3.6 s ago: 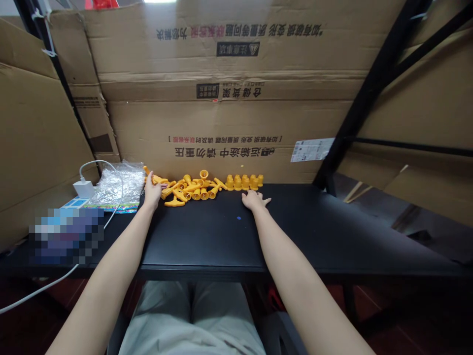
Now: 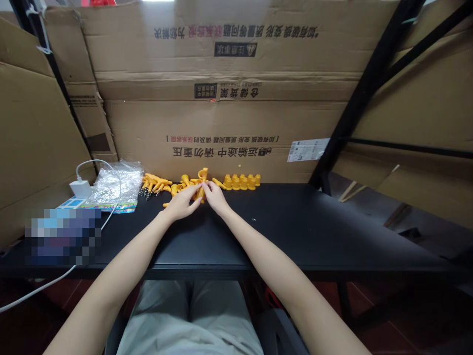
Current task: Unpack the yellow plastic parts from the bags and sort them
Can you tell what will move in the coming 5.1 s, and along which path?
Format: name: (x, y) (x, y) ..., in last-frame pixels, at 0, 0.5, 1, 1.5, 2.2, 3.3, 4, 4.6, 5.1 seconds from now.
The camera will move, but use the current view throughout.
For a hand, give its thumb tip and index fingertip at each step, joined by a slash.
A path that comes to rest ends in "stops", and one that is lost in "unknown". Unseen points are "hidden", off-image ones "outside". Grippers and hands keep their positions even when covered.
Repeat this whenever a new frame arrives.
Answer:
yellow T-handle corkscrew: (194, 191) (189, 188) (190, 190) (189, 188) (189, 188) (167, 185) (152, 179) (149, 176) (156, 179)
yellow plastic corkscrew sleeve: (205, 183) (204, 190) (205, 190) (205, 188) (206, 188) (259, 188) (261, 185) stops
left hand: (201, 199)/(205, 185) (189, 195)/(194, 187) (191, 194)/(192, 185) (189, 193)/(189, 185) (188, 194)/(188, 185) (171, 187)/(169, 183) (153, 186)/(153, 180) (156, 187)/(157, 177) (163, 193)/(167, 183)
right hand: (202, 182)/(202, 189) (200, 193)/(200, 192) (204, 193)/(199, 189) (205, 192)/(199, 188) (206, 193)/(200, 187) (256, 193)/(258, 190) (252, 194)/(256, 190) (250, 192)/(251, 191) (246, 193)/(248, 192)

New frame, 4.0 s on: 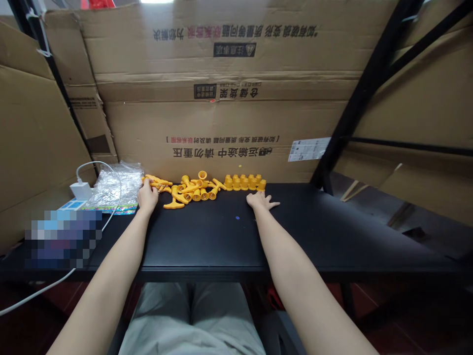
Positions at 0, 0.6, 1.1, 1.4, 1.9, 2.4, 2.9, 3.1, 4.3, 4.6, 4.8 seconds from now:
yellow T-handle corkscrew: (174, 205) (174, 205) (174, 205) (174, 205) (172, 205) (171, 187) (188, 187) (188, 190) (169, 184) (154, 182) (153, 179)
yellow plastic corkscrew sleeve: hidden hidden hidden hidden hidden (183, 177) (201, 189) (203, 190) (237, 192) (233, 190) (232, 189)
left hand: (153, 188)/(154, 182) (156, 189)/(157, 179) (163, 195)/(167, 184) (164, 191)/(167, 186) (175, 201)/(172, 194) (173, 187)/(176, 184) (188, 192)/(192, 185) (187, 194)/(189, 184) (168, 188)/(166, 183) (160, 188)/(162, 183) (159, 186)/(159, 179)
right hand: (253, 194)/(257, 190) (250, 193)/(252, 192) (247, 194)/(248, 192) (246, 194)/(247, 193) (244, 194)/(244, 194) (221, 182)/(219, 171) (199, 193)/(198, 191) (200, 193)/(199, 191) (235, 189)/(238, 188) (235, 195)/(234, 196) (234, 195)/(231, 196)

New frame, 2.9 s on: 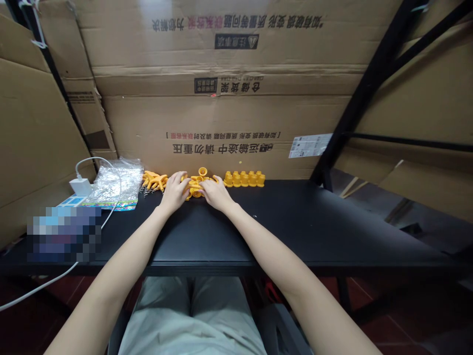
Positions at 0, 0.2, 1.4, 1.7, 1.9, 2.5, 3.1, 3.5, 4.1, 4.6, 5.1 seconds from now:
yellow T-handle corkscrew: (188, 183) (188, 186) (168, 180) (154, 178) (153, 175) (155, 174) stops
yellow plastic corkscrew sleeve: (201, 185) (202, 186) (236, 188) (233, 186) stops
left hand: (188, 188)/(192, 181) (186, 190)/(189, 180) (167, 184)/(166, 179) (160, 185)/(162, 179) (159, 182)/(159, 175) (161, 186)/(163, 176) (166, 188)/(166, 179) (169, 186)/(169, 179) (183, 194)/(184, 185) (183, 193)/(189, 185) (184, 193)/(188, 184)
right hand: (199, 189)/(198, 187) (200, 189)/(199, 187) (235, 186)/(237, 185) (234, 191)/(233, 192) (234, 191)/(231, 192) (231, 192)/(231, 192) (231, 192)/(231, 192) (232, 189)/(231, 190) (220, 195)/(212, 184) (217, 196)/(208, 185) (214, 188)/(211, 185)

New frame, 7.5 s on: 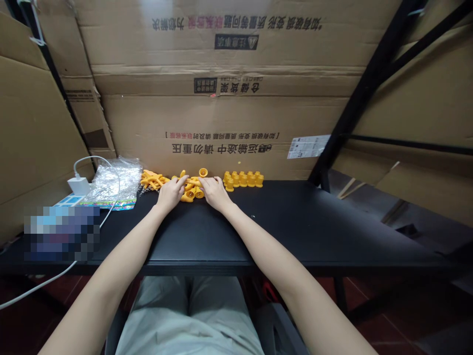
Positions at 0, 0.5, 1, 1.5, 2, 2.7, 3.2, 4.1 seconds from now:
yellow T-handle corkscrew: (186, 179) (187, 183) (188, 184) (188, 187) (187, 186) (186, 186) (184, 184) (170, 179)
yellow plastic corkscrew sleeve: (202, 183) (204, 183) (204, 184) (205, 184) (205, 184) (204, 185) (218, 178) (239, 187)
left hand: (183, 186)/(187, 177) (186, 190)/(188, 180) (185, 191)/(188, 181) (188, 193)/(190, 185) (187, 193)/(188, 184) (184, 191)/(184, 184) (183, 191)/(183, 184) (169, 184)/(167, 181)
right hand: (201, 187)/(196, 179) (205, 184)/(199, 182) (203, 187)/(201, 186) (208, 183)/(203, 183) (208, 184)/(202, 182) (201, 188)/(198, 184) (214, 181)/(209, 177) (240, 191)/(237, 191)

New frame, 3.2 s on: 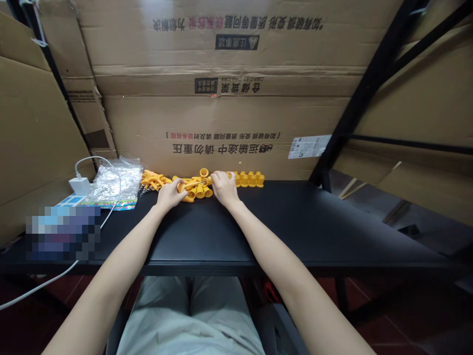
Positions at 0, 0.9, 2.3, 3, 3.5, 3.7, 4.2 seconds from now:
yellow T-handle corkscrew: (185, 184) (170, 179) (153, 177) stops
yellow plastic corkscrew sleeve: (219, 178) (240, 187) stops
yellow T-handle corkscrew: hidden (215, 182) (215, 182) (215, 182) (215, 182) (216, 183) (205, 169)
left hand: (184, 191)/(184, 184) (170, 184)/(168, 181) (160, 186)/(159, 178) (164, 187)/(165, 185) (161, 191)/(163, 187) (161, 191)/(163, 186) (179, 185)/(180, 171)
right hand: (215, 181)/(210, 177) (241, 191)/(238, 192) (238, 190)/(237, 189) (233, 182)/(230, 182) (204, 190)/(200, 185) (204, 189)/(202, 183) (200, 188)/(192, 179)

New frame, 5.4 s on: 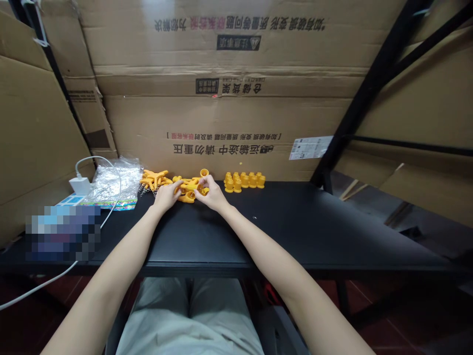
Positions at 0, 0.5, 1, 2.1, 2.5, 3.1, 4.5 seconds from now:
yellow T-handle corkscrew: (185, 184) (188, 188) (187, 187) (188, 188) (188, 187) (187, 184) (167, 182)
yellow plastic corkscrew sleeve: (202, 189) (204, 189) (203, 188) (204, 188) (204, 187) (205, 182) (251, 188)
left hand: (179, 189)/(182, 181) (183, 190)/(186, 182) (184, 191)/(185, 184) (183, 192)/(184, 185) (182, 190)/(185, 185) (186, 189)/(186, 179) (168, 186)/(169, 182)
right hand: (195, 191)/(199, 186) (201, 193)/(200, 189) (200, 192)/(198, 186) (199, 192)/(198, 188) (199, 190)/(196, 185) (208, 186)/(199, 181) (249, 188)/(250, 186)

